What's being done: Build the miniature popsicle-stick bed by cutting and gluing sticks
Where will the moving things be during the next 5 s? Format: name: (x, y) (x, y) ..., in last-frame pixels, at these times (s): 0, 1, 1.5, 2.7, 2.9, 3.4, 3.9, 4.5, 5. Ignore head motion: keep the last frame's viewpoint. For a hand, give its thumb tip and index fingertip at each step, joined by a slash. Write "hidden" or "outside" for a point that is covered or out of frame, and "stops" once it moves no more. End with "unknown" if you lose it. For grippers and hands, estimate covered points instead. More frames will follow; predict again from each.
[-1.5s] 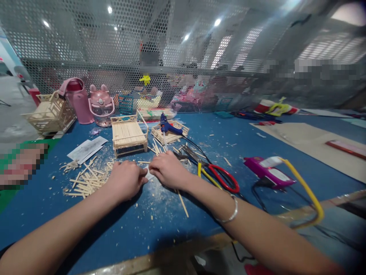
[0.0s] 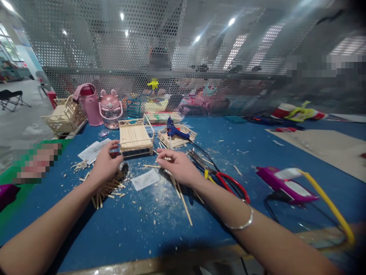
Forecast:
miniature wooden stick bed: (136, 138) (140, 144) stops
short thin wooden stick: (157, 153) (142, 155) (142, 158) (130, 155) (131, 155) (129, 156) (153, 172) stops
left hand: (123, 153)/(122, 142) (129, 158)/(127, 155) (130, 161)/(131, 155) (128, 157)/(130, 155) (128, 157)/(130, 156) (127, 157)/(128, 152) (147, 179)/(148, 184) (150, 181)/(151, 186) (150, 181)/(150, 186)
right hand: (158, 158)/(157, 162) (157, 159)/(156, 162) (156, 161)/(154, 162) (133, 157)/(128, 154) (136, 158)/(130, 155) (133, 156)/(130, 159) (157, 173)/(155, 177) (156, 172)/(157, 176) (159, 172)/(159, 177)

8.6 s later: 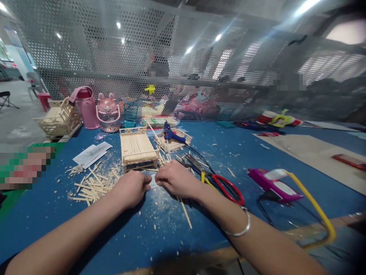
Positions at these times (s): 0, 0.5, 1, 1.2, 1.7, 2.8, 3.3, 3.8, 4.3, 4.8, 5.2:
short thin wooden stick: (155, 179) (152, 179) (152, 175) (153, 175) (153, 176) (154, 177) (153, 174) (152, 175) (153, 170) (155, 175) (155, 175)
left hand: (149, 186)/(150, 188) (148, 187)/(150, 188) (148, 186)/(148, 191) (148, 186)/(149, 190) (149, 187)/(148, 191) (151, 181)/(154, 184) (152, 173)/(154, 176) (156, 174)/(154, 179) (149, 177)/(152, 175) (149, 183)/(155, 168) (148, 183)/(150, 181)
right hand: (156, 182)/(157, 186) (155, 182)/(155, 186) (158, 179)/(158, 183) (158, 177)/(158, 182) (157, 178)/(157, 182) (153, 179)/(155, 181) (151, 173)/(154, 178) (152, 174)/(144, 172) (158, 169)/(157, 172) (156, 177)/(155, 179) (156, 176)/(158, 178)

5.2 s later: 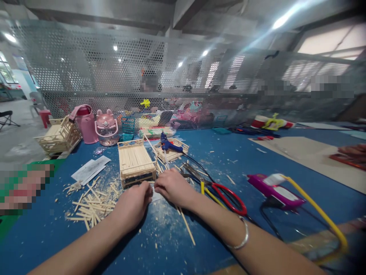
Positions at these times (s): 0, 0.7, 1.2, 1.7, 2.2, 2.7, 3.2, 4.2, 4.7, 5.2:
left hand: (148, 196)/(149, 194) (148, 198)/(152, 184) (148, 197)/(151, 175) (147, 197)/(151, 176) (147, 198)/(151, 176) (147, 197)/(150, 176) (147, 198)/(151, 176) (146, 198)/(151, 177) (146, 197)/(151, 176) (147, 198)/(153, 188)
right hand: (155, 188)/(157, 190) (156, 190)/(159, 193) (155, 189)/(157, 192) (158, 191)/(158, 194) (156, 190)/(158, 194) (156, 187)/(157, 190) (157, 186)/(158, 191) (156, 184)/(157, 189) (157, 188)/(159, 194) (161, 177)/(160, 180)

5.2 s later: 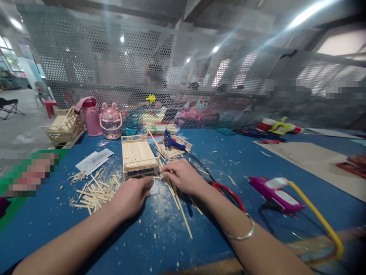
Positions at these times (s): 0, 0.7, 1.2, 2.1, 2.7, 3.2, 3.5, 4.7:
left hand: (148, 192)/(155, 183) (147, 191)/(151, 173) (146, 191)/(151, 172) (148, 191)/(154, 178) (147, 191)/(156, 177) stops
right hand: (163, 173)/(161, 176) (154, 182)/(156, 186) (153, 182)/(156, 186) (157, 182)/(159, 188) (159, 183)/(159, 187) (157, 182)/(158, 186) stops

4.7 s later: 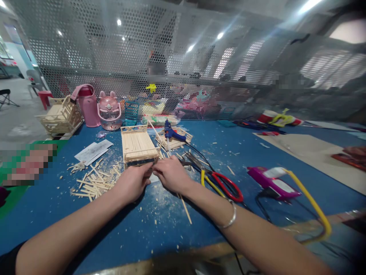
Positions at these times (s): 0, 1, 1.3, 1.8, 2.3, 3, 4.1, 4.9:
left hand: (148, 182)/(155, 166) (157, 174)/(157, 182) (160, 173)/(158, 179) (154, 178)/(159, 170) (156, 179)/(160, 173) (152, 174)/(154, 175) (149, 179)/(151, 174) (150, 181)/(150, 176)
right hand: (157, 173)/(157, 177) (155, 170)/(152, 173) (155, 173)/(151, 172) (152, 176)/(153, 179) (156, 173)/(155, 180) (151, 172)/(154, 177) (156, 172)/(158, 174) (158, 174)/(159, 178)

